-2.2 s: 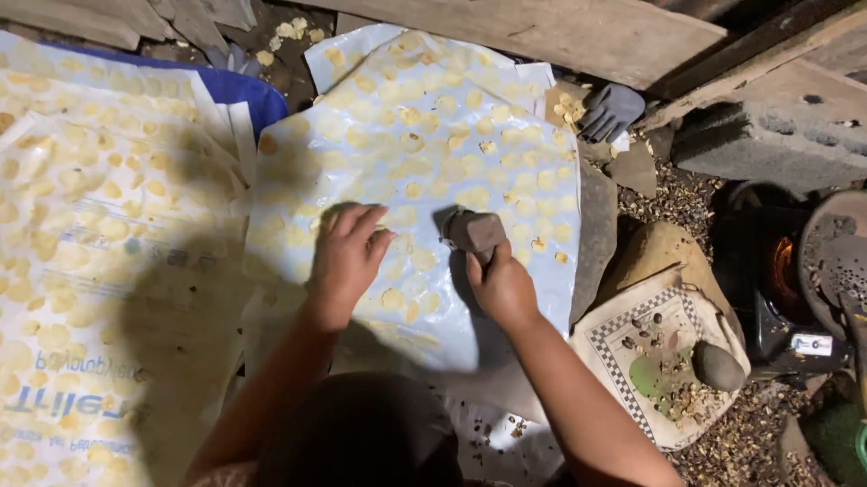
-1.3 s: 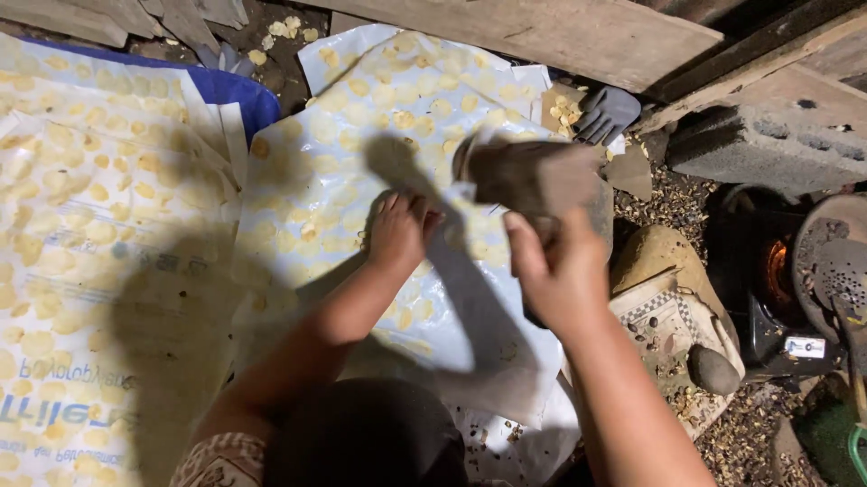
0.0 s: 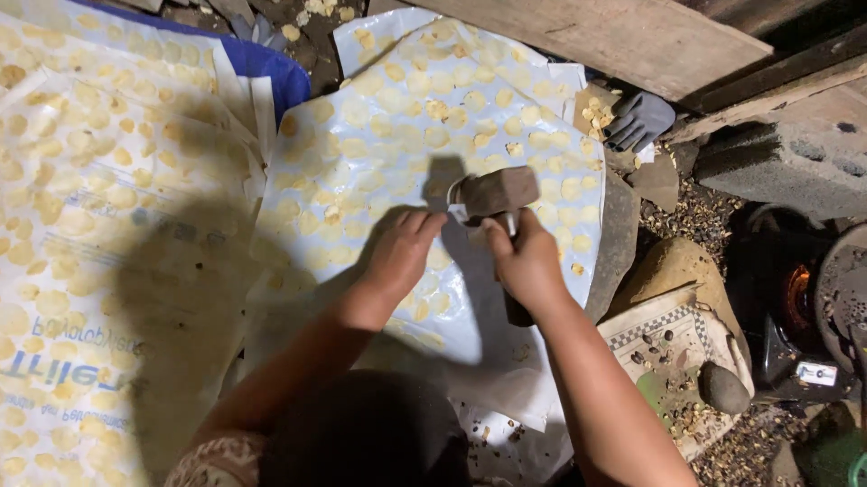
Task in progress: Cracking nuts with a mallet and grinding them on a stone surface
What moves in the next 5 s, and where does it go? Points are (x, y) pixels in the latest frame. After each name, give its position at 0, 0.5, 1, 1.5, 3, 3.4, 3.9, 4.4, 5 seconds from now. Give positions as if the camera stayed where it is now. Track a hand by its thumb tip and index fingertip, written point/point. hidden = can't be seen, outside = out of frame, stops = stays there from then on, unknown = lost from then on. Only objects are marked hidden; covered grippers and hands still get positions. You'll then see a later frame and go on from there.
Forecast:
metal mallet: (500, 203) (462, 224) (483, 194) (478, 222) (520, 312) (523, 336) (496, 313) (522, 326) (522, 326)
pale blue plastic sheet with yellow chips: (433, 183) (433, 183) (433, 183) (433, 183) (457, 191) (469, 189) (445, 187) (475, 188) (475, 188)
slotted ladle with wooden handle: (860, 345) (860, 345) (860, 345) (860, 345) (860, 345) (860, 345) (860, 345) (860, 345) (847, 388)
left hand: (436, 232)/(445, 216) (378, 206)/(396, 186) (394, 242)/(390, 229) (425, 223)/(418, 213) (445, 210)/(431, 164) (530, 203)/(533, 175) (524, 197)/(526, 154) (451, 240)/(444, 169) (454, 329)/(476, 285)
right hand: (485, 228)/(501, 237) (454, 252)/(480, 247) (469, 224)/(498, 220) (468, 249)/(489, 249) (499, 332)/(522, 325) (508, 362)/(535, 339) (482, 337)/(502, 326) (744, 314)/(713, 300) (836, 443)/(835, 452)

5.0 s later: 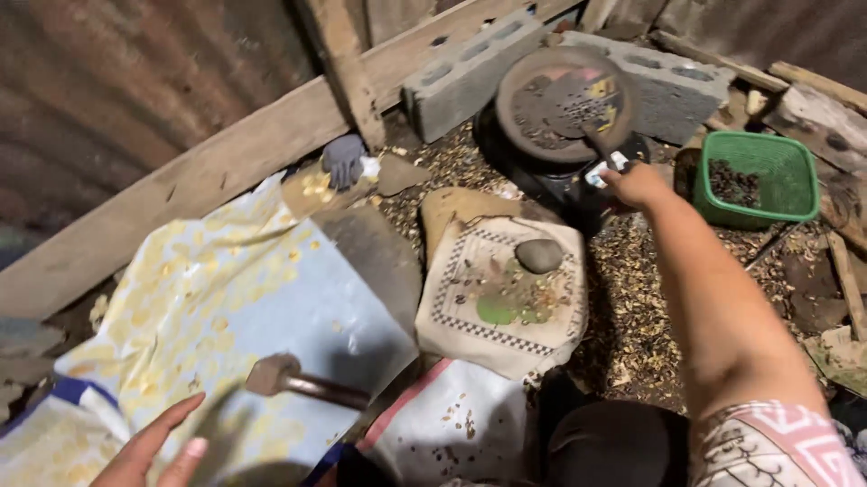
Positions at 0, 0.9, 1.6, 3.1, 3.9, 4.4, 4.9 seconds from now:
slotted ladle with wooden handle: (591, 133) (608, 109) (587, 125) (546, 143) stops
round gray stone: (539, 254) (539, 254) (539, 254) (539, 254) (493, 268) (464, 286) (469, 284)
left hand: (205, 454)/(209, 408) (396, 425)/(395, 373) (391, 425)/(389, 375) (406, 343)/(411, 318) (460, 301)/(446, 288) (442, 291)/(436, 286) (429, 305)/(428, 291)
right hand: (605, 178)/(620, 180) (624, 183)/(623, 161) (608, 189)/(606, 173) (464, 298)/(453, 282) (493, 276)/(491, 253) (468, 298)/(465, 272) (469, 297)/(466, 272)

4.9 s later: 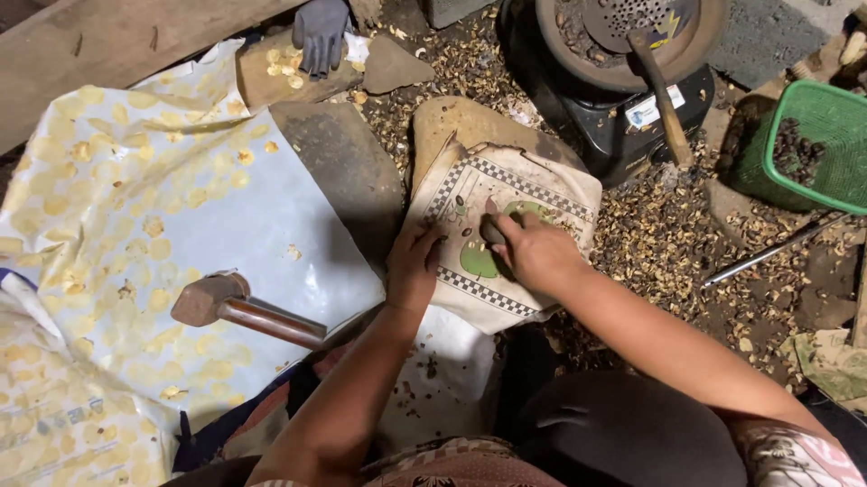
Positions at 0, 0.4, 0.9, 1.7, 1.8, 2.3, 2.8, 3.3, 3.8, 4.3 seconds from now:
round gray stone: (496, 229) (482, 220) (509, 218) (498, 209) (493, 221) (482, 207) (490, 210) (476, 188) (466, 188) (526, 187)
left hand: (444, 245)/(446, 228) (450, 245)/(451, 234) (469, 224)/(466, 204) (457, 228)/(454, 224) (464, 224)/(460, 218) (459, 231)/(450, 211) (457, 229)/(451, 208) (454, 235)/(449, 214) (454, 234)/(451, 215) (460, 232)/(461, 212)
right hand: (494, 247)/(496, 215) (483, 234)/(483, 205) (509, 233)/(513, 204) (499, 226)/(506, 200) (493, 238)/(496, 211) (482, 226)/(482, 196) (487, 222)/(496, 199) (479, 205)/(479, 173) (470, 204)/(475, 184) (515, 210)/(515, 177)

